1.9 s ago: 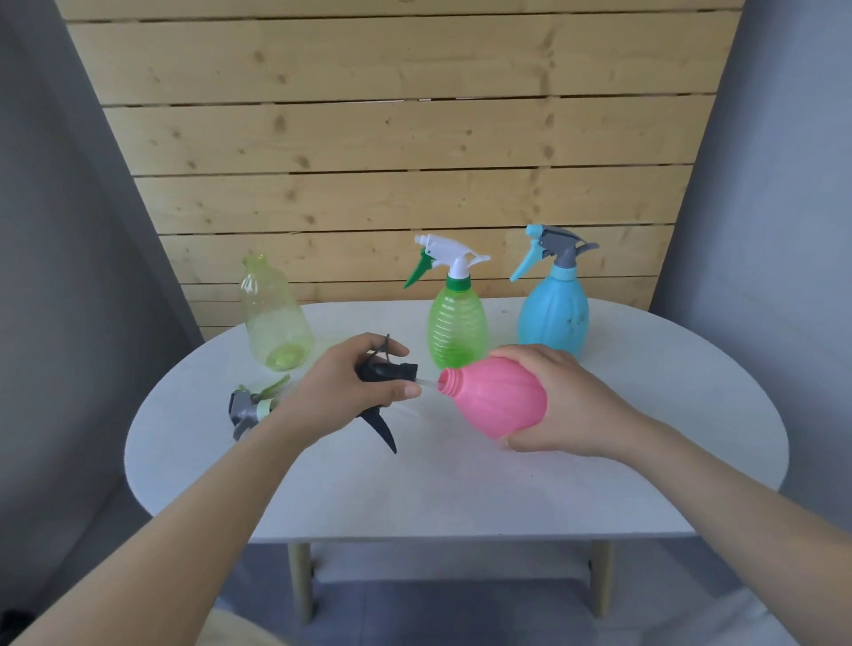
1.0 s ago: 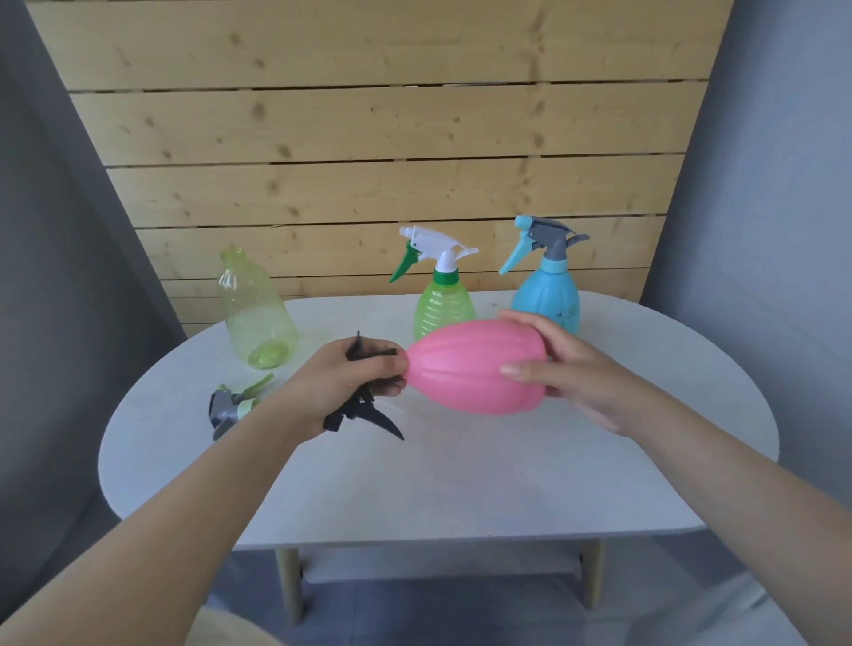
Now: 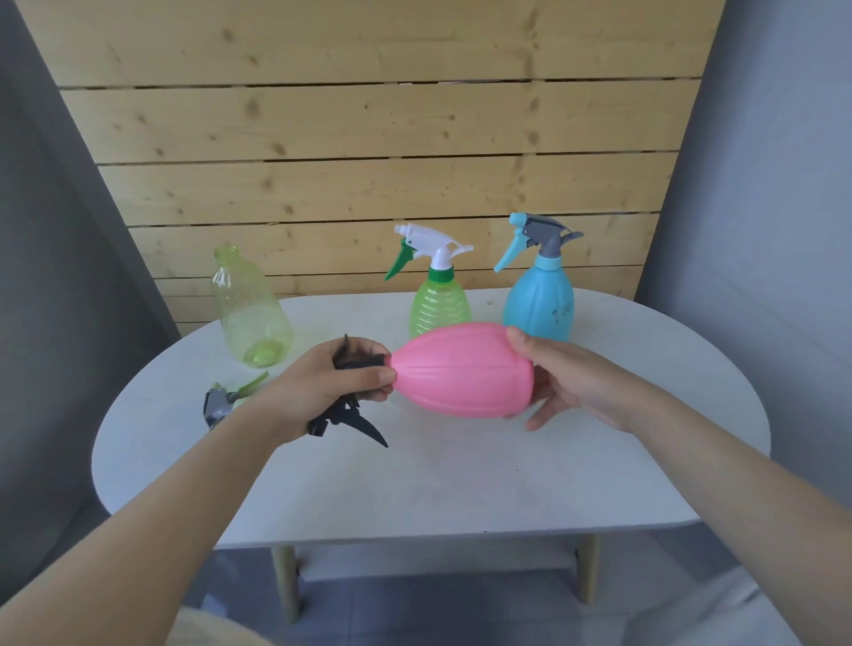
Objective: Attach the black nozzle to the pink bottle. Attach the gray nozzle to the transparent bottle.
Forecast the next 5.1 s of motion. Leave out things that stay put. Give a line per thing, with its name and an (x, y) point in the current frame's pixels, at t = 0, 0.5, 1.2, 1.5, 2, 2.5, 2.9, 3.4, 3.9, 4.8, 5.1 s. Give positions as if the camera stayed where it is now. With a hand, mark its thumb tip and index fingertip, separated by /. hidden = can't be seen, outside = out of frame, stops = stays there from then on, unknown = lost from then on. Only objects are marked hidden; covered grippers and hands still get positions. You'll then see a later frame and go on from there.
pink bottle: (463, 369) (460, 366) (454, 364) (455, 370) (455, 370) (451, 371) (456, 375) (457, 335) (369, 341) (352, 333) (353, 328)
black spray nozzle: (345, 392) (342, 393) (340, 393) (336, 393) (337, 394) (335, 392) (335, 393) (339, 288) (261, 273) (318, 252) (321, 247)
left hand: (394, 378)/(389, 363) (388, 378)/(385, 364) (391, 384)/(378, 365) (388, 388)/(377, 366) (389, 384)/(378, 367) (388, 381)/(380, 368) (383, 378)/(376, 365) (329, 310)/(354, 310) (370, 318)/(353, 309) (362, 329)/(330, 280) (365, 331)/(318, 275)
right hand: (505, 340)/(479, 356) (506, 333)/(477, 359) (492, 382)/(481, 320) (499, 340)/(477, 364) (488, 398)/(475, 328) (481, 390)/(473, 327) (488, 359)/(471, 350) (490, 336)/(472, 323) (388, 377)/(412, 330) (405, 369)/(402, 344) (395, 383)/(391, 361)

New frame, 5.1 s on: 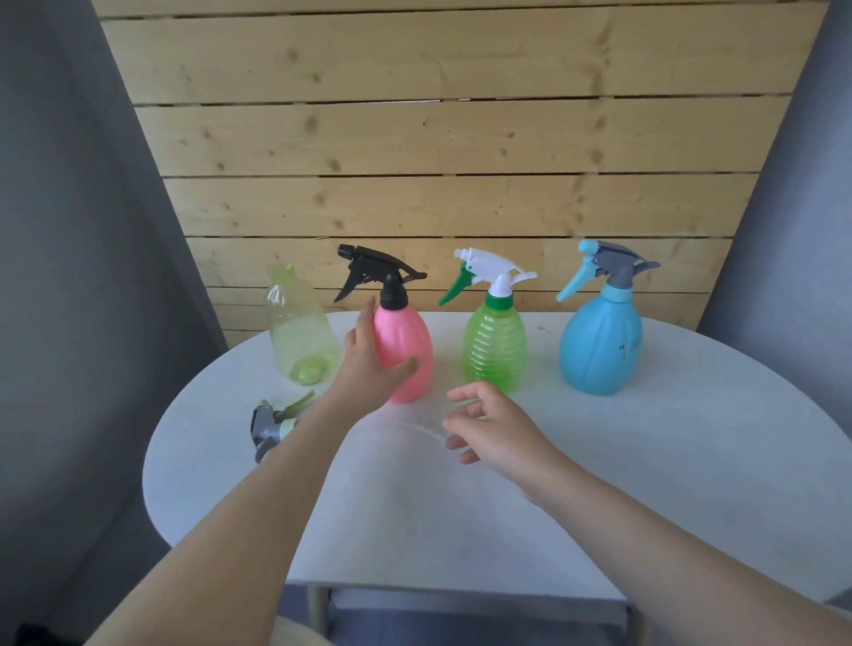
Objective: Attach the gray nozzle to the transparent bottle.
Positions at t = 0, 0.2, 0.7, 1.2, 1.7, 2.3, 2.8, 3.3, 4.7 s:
transparent yellow-green bottle: (301, 330) (301, 330) (301, 330) (301, 330) (298, 328) (297, 370) (545, 425) (620, 466) (575, 478)
gray spray nozzle: (270, 425) (270, 425) (270, 416) (250, 423) (188, 405) (213, 414) (293, 366) (305, 345) (432, 389)
left hand: (415, 356)/(369, 295) (384, 350)/(356, 333) (313, 409)/(290, 387) (284, 428)/(256, 398) (232, 410)/(214, 398) (245, 412)/(226, 387) (325, 364)/(291, 341) (337, 336)/(288, 316) (468, 418)/(462, 380)
right hand: (448, 417)/(444, 391) (446, 419)/(439, 399) (402, 436)/(393, 419) (355, 421)/(349, 404) (278, 364)/(336, 322) (278, 412)/(314, 343) (530, 466)/(545, 373) (613, 514)/(600, 407) (576, 523)/(553, 421)

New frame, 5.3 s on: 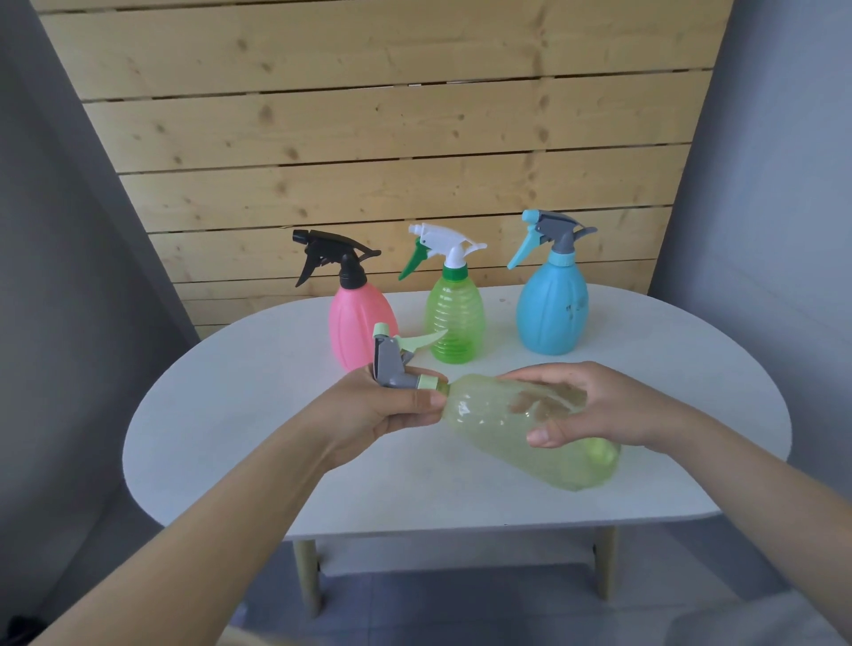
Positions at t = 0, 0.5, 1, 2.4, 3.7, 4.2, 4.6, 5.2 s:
transparent yellow-green bottle: (528, 426) (483, 379) (491, 388) (488, 384) (489, 365) (485, 378) (475, 370) (477, 380)
gray spray nozzle: (393, 360) (347, 351) (351, 346) (352, 355) (350, 347) stops
left hand: (443, 407)/(441, 380) (400, 370)/(395, 350) (402, 365)/(406, 348) (401, 381)/(407, 362) (399, 373)/(406, 351) (402, 375)/(406, 350) (389, 369)/(395, 352) (390, 370)/(391, 351)
right hand: (529, 447)/(495, 384) (519, 393)/(509, 334) (532, 340)/(505, 355) (533, 354)/(511, 331) (521, 383)/(516, 322) (521, 365)/(510, 341) (505, 408)/(505, 327) (509, 397)/(503, 335)

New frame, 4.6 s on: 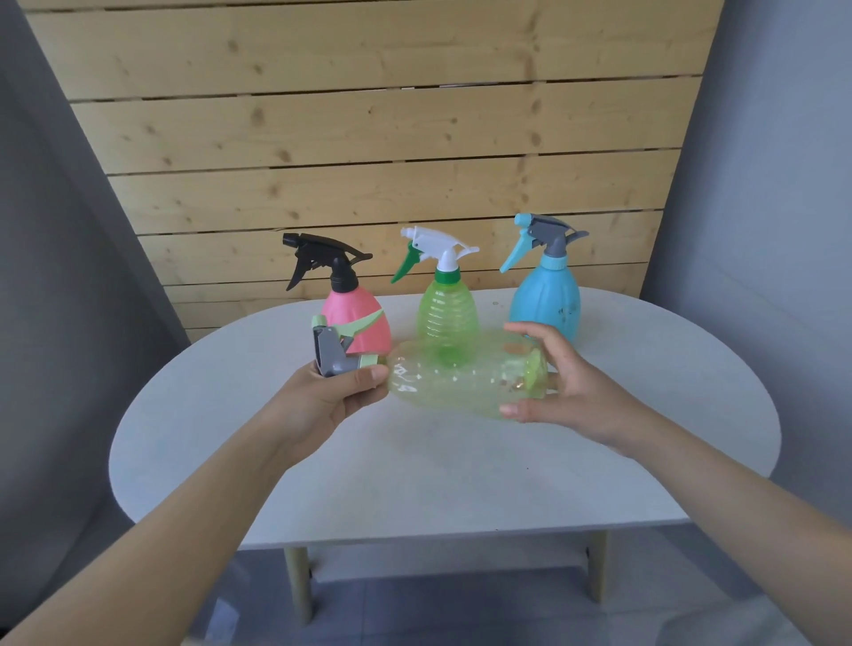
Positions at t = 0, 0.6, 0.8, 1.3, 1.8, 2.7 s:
transparent yellow-green bottle: (467, 374) (469, 384) (468, 388) (444, 378) (348, 368) (262, 333)
gray spray nozzle: (334, 348) (336, 348) (337, 348) (317, 325) (236, 277) (221, 243)
left hand: (380, 373)/(386, 355) (381, 374)/(383, 355) (382, 376)/(384, 354) (358, 336)/(384, 323) (345, 372)/(344, 322) (281, 327)/(230, 304)
right hand: (497, 412)/(497, 330) (501, 402)/(495, 338) (503, 386)/(495, 343) (481, 365)/(472, 365) (399, 347)/(355, 383) (356, 401)/(348, 388)

